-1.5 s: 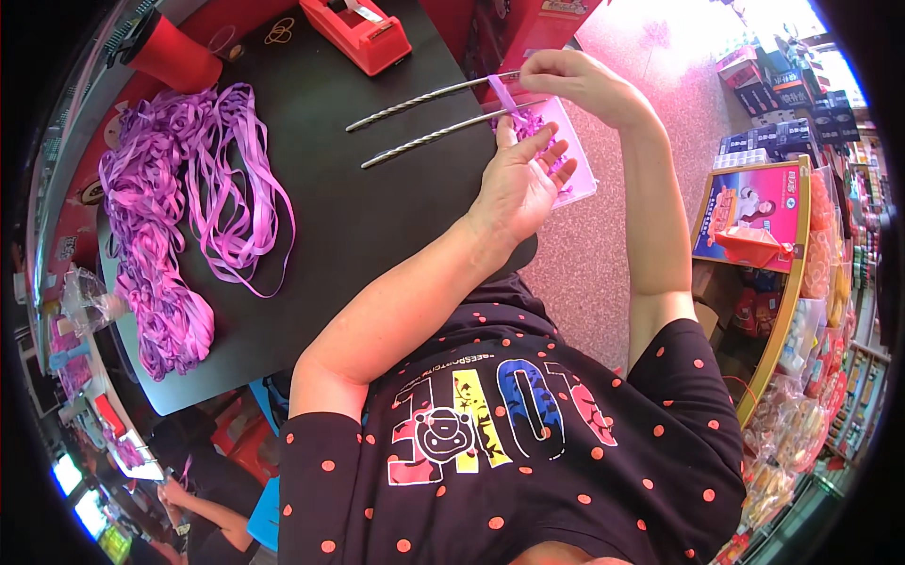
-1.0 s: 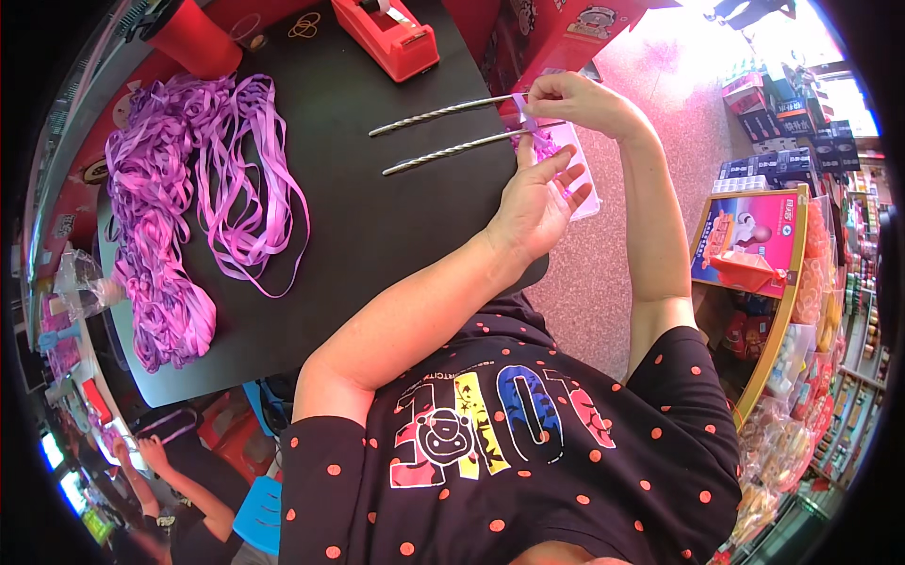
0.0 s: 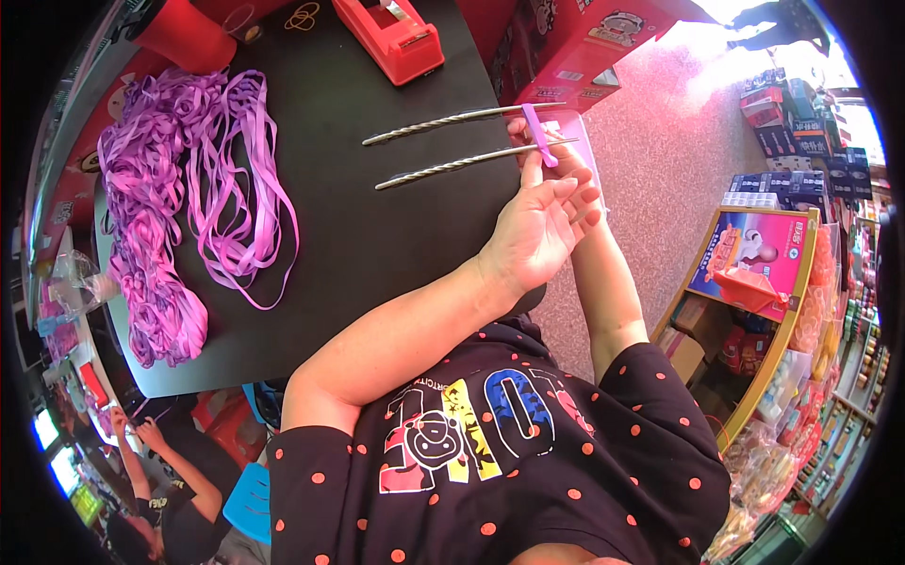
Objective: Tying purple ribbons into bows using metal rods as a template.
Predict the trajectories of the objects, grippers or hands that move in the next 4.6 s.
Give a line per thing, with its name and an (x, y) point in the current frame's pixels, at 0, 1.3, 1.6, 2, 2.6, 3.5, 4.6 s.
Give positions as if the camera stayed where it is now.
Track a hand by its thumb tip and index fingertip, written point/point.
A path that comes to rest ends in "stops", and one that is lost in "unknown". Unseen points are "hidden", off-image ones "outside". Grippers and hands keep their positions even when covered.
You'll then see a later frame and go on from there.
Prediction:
left hand: (569, 181)/(551, 145) (574, 196)/(548, 136) (575, 195)/(556, 139) (569, 190)/(561, 143) (567, 189)/(559, 141) (580, 207)/(546, 141) (543, 272)/(577, 227)
right hand: (543, 132)/(519, 123) (562, 110)/(546, 121) (574, 107)/(562, 118) (539, 125)/(525, 129) (520, 126)/(511, 132) (550, 121)/(559, 121) (545, 107)/(535, 89)

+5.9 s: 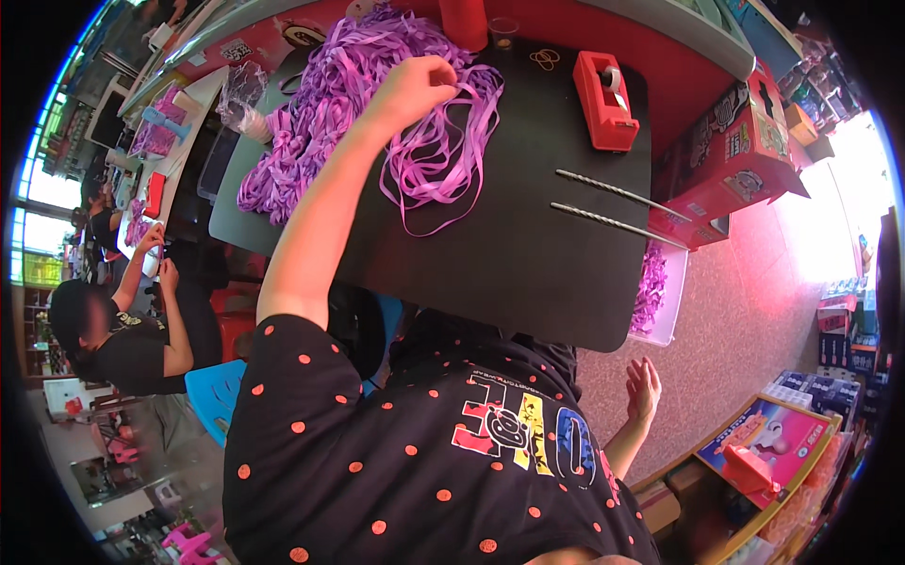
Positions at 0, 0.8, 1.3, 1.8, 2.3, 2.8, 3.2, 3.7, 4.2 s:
purple ribbon: (450, 113) (641, 293) (733, 286) (658, 215) (661, 221) (655, 226) (650, 234) (653, 227) (644, 234)
left hand: (455, 96)/(453, 90) (680, 278)/(672, 283) (735, 268)/(725, 266) (670, 200)/(665, 192) (665, 213)/(664, 207) stops
right hand: (645, 366)/(644, 359) (681, 307)/(678, 289) (734, 295)/(728, 291) (667, 230)/(659, 226) (664, 228)/(657, 221) (651, 227)/(647, 222) (635, 263)/(636, 257) (657, 220)/(653, 212) (623, 260)/(625, 254)

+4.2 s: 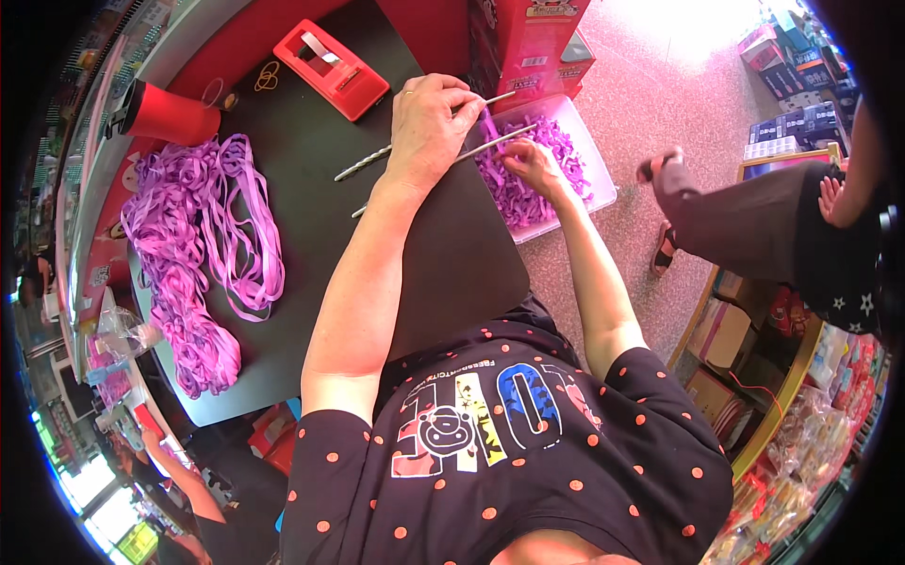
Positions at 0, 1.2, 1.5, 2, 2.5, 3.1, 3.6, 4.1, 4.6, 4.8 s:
purple ribbon: (491, 130) (490, 150) (491, 156) (504, 177) (545, 207) (557, 217) (573, 210) (555, 213) (591, 208) (526, 126)
right hand: (500, 163)/(499, 155) (503, 185)/(506, 186) (501, 203)/(506, 199) (527, 262)/(529, 253) (597, 309)/(600, 308) (611, 324)/(627, 298) (655, 305)/(658, 297) (612, 308)/(616, 295) (699, 321)/(694, 298) (769, 141)/(700, 29)

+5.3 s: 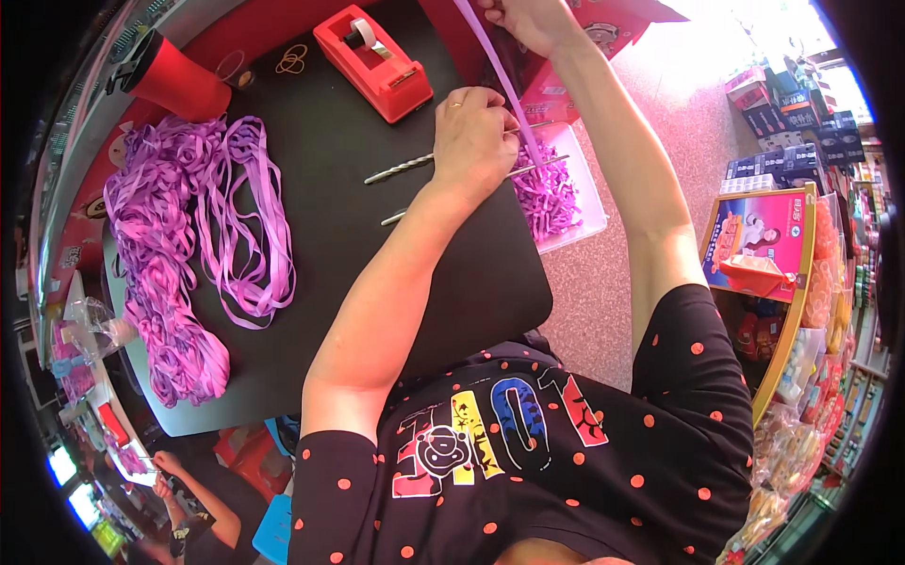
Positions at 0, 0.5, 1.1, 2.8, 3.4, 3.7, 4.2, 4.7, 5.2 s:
purple ribbon: (502, 78) (516, 134) (544, 195) (529, 146) (532, 146) (529, 141) (531, 140) (536, 139) (540, 139)
piece of clear tape: hidden hidden hidden hidden hidden hidden hidden (396, 44) (410, 33)
left hand: (509, 135)/(509, 125) (505, 136)/(516, 123) (504, 134)/(515, 119) (505, 135)/(507, 124) (507, 142)/(514, 119) (556, 165)/(574, 174) (533, 153)/(555, 147) (540, 156)/(573, 147) (536, 155)/(567, 151)
right hand: outside (490, 43)/(468, 47) (605, 253)/(580, 239) (557, 126)/(525, 119) (567, 141)/(552, 141) (566, 133)/(553, 136) (554, 85)/(544, 77) (401, 38)/(413, 49) (414, 26)/(419, 34)

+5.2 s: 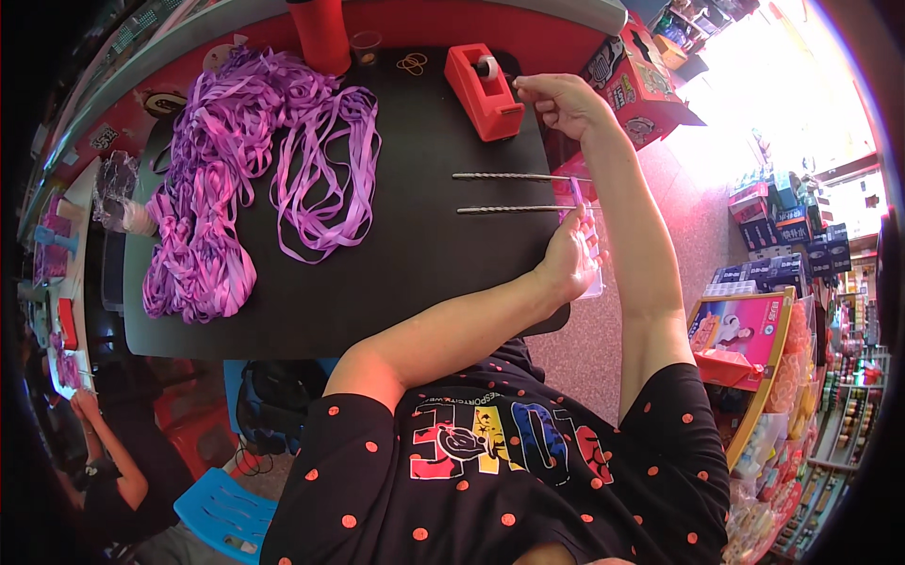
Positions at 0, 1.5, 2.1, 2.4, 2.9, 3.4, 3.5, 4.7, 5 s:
piece of clear tape: (515, 83) hidden hidden hidden (592, 234) (602, 206) (604, 205) hidden hidden
left hand: (573, 205)/(594, 211) (597, 231)/(576, 207) (603, 232)/(576, 202) (599, 238)/(575, 209) (598, 236)/(567, 205) (601, 241)/(571, 209) (602, 242)/(570, 210) (604, 245)/(577, 208) (601, 249)/(581, 213)
right hand: (520, 79)/(519, 86) (599, 217)/(595, 218) (601, 214)/(605, 224) (607, 231)/(602, 234) (607, 240)/(604, 237) (611, 215)/(609, 212) (612, 211)/(609, 208) (573, 200)/(581, 188) (579, 202)/(565, 198)

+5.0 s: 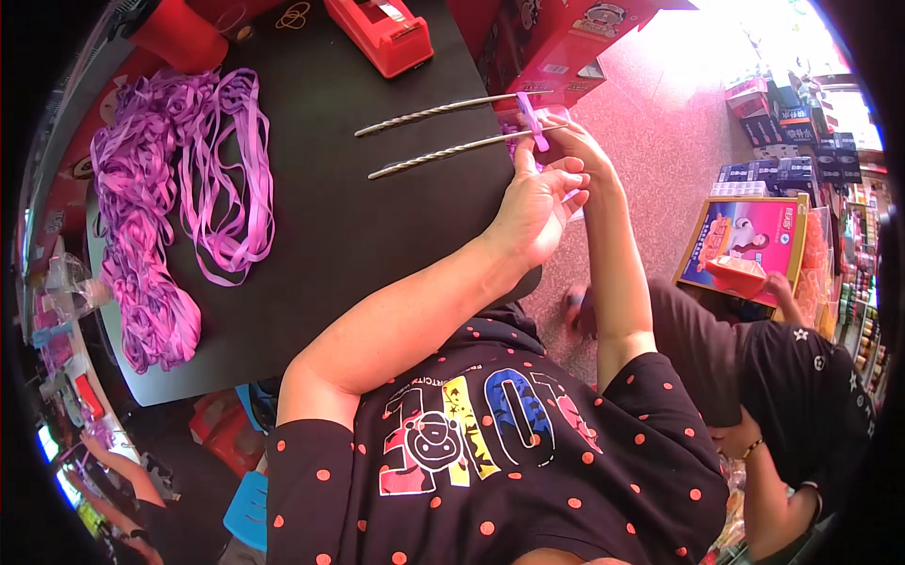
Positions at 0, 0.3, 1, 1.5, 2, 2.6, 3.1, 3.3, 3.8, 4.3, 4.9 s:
left hand: (575, 178)/(543, 133) (570, 179)/(537, 134) (570, 182)/(541, 137) (567, 178)/(540, 130) (567, 181)/(543, 125) (563, 176)/(544, 127) (556, 173)/(549, 132) (557, 173)/(550, 133) (577, 198)/(541, 122) (576, 204)/(539, 128) (580, 202)/(579, 153)
right hand: (543, 117)/(524, 114) (532, 124)/(500, 122) (539, 114)/(519, 115) (544, 104)/(535, 111) (555, 100)/(537, 112) (543, 108)/(534, 113) (514, 114)/(502, 123) (524, 111)/(509, 119) (515, 127)/(539, 114) (540, 115)/(547, 116) (563, 98)/(547, 105)

